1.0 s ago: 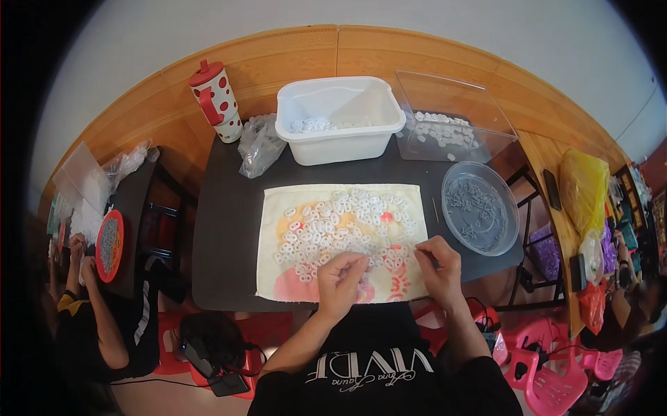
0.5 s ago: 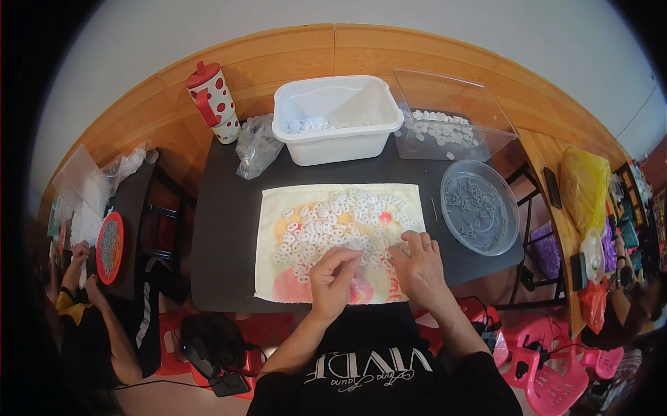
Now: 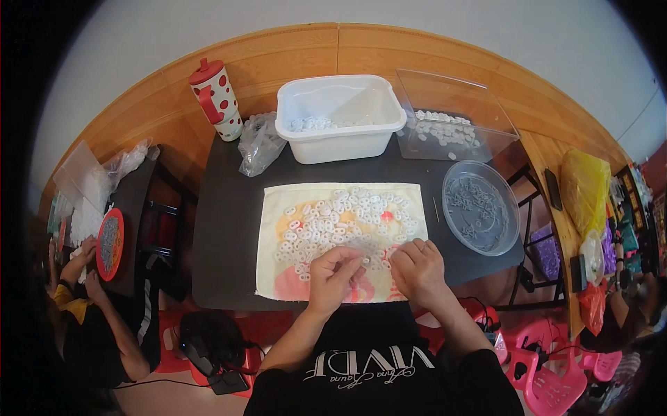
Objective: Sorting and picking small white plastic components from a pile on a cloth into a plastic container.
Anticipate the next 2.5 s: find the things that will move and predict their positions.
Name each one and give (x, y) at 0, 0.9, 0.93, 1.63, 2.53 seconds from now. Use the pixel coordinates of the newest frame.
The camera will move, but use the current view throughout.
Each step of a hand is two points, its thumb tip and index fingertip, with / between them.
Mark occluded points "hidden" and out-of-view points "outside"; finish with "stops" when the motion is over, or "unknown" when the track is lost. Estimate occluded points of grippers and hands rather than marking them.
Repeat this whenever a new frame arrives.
left hand: (358, 260)/(362, 255) (360, 276)/(364, 268) (360, 276)/(363, 268) (367, 281)/(374, 254) (369, 280)/(373, 260)
right hand: (396, 267)/(398, 265) (384, 283)/(384, 278) (384, 282)/(384, 277) (386, 263)/(382, 258) (383, 266)/(378, 261)

